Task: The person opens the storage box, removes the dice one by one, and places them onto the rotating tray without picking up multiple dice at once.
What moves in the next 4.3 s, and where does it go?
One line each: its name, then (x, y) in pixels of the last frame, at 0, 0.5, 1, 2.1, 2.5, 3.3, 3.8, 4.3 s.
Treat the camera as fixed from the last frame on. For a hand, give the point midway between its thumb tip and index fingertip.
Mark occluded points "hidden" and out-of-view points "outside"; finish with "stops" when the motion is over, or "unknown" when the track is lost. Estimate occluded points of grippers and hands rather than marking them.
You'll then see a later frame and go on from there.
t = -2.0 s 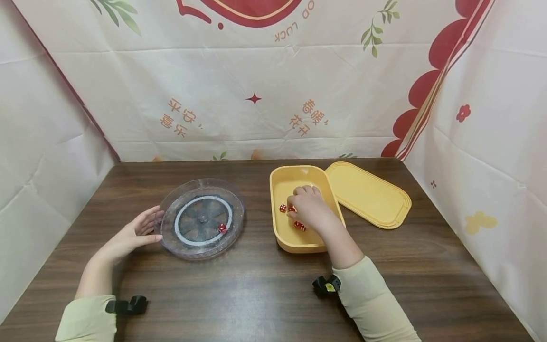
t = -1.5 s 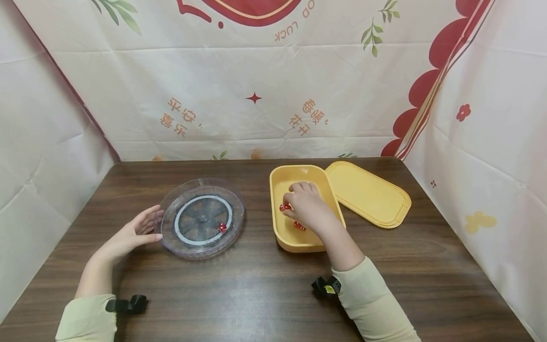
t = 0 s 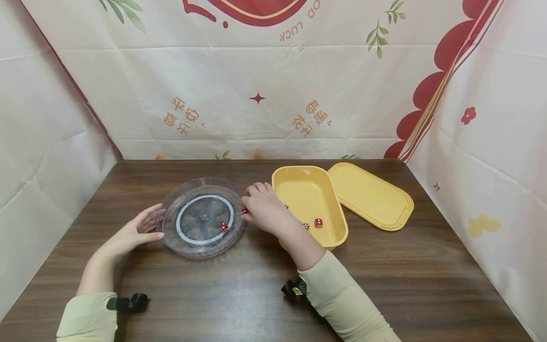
red die with white dots: (245, 211) (236, 215) (229, 217) stops
right hand: (253, 215) (244, 217) (238, 220) (236, 218) (236, 216) (254, 213) (269, 206) (286, 199)

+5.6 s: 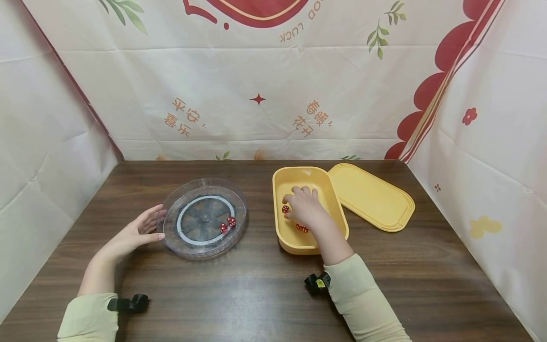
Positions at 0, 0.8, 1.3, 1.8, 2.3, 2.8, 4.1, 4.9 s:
red die with white dots: (285, 209) (287, 215) (286, 215) (286, 214) (286, 211) (283, 208) (263, 213) (241, 224)
right hand: (291, 209) (295, 219) (295, 219) (294, 216) (294, 214) (290, 210) (272, 214) (248, 224)

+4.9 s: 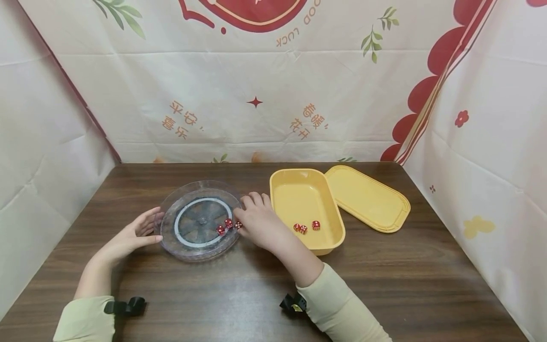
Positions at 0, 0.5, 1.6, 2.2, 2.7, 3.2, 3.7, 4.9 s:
red die with white dots: (238, 225) (222, 230) (209, 236) stops
right hand: (245, 226) (231, 227) (215, 232) (215, 233) (221, 231) (230, 228) (243, 226) (278, 219)

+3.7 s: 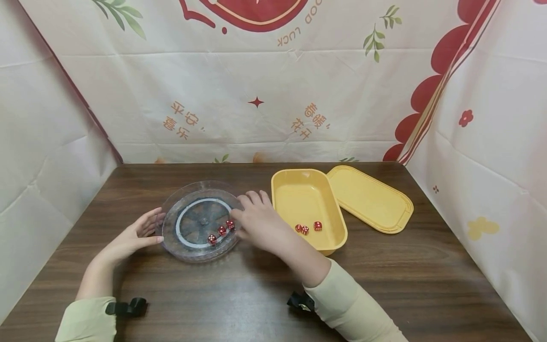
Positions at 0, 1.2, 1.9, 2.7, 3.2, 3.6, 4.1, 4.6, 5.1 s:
right hand: (244, 227) (279, 220) (294, 214) (302, 220) (303, 225) stops

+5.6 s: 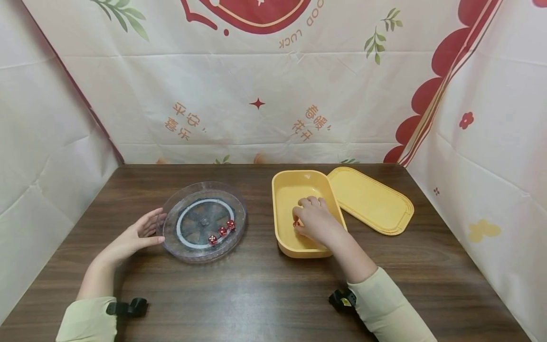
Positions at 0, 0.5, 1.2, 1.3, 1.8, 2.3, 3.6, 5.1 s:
red die with white dots: (297, 223) (294, 221) (284, 214) (280, 212) (265, 210) (252, 209) hidden (238, 223)
right hand: (304, 226) (301, 223) (292, 217) (288, 216) (274, 213) (260, 212) (246, 216) (255, 216)

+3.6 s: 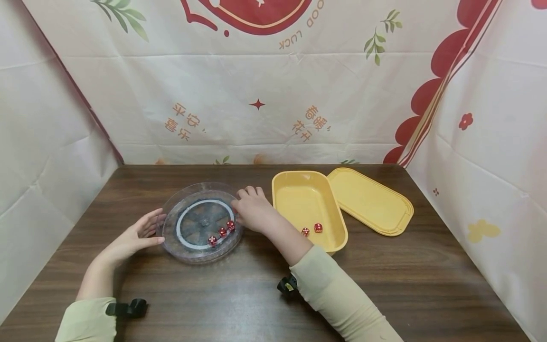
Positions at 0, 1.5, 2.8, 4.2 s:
right hand: (246, 217) (255, 217) (275, 219) (301, 223)

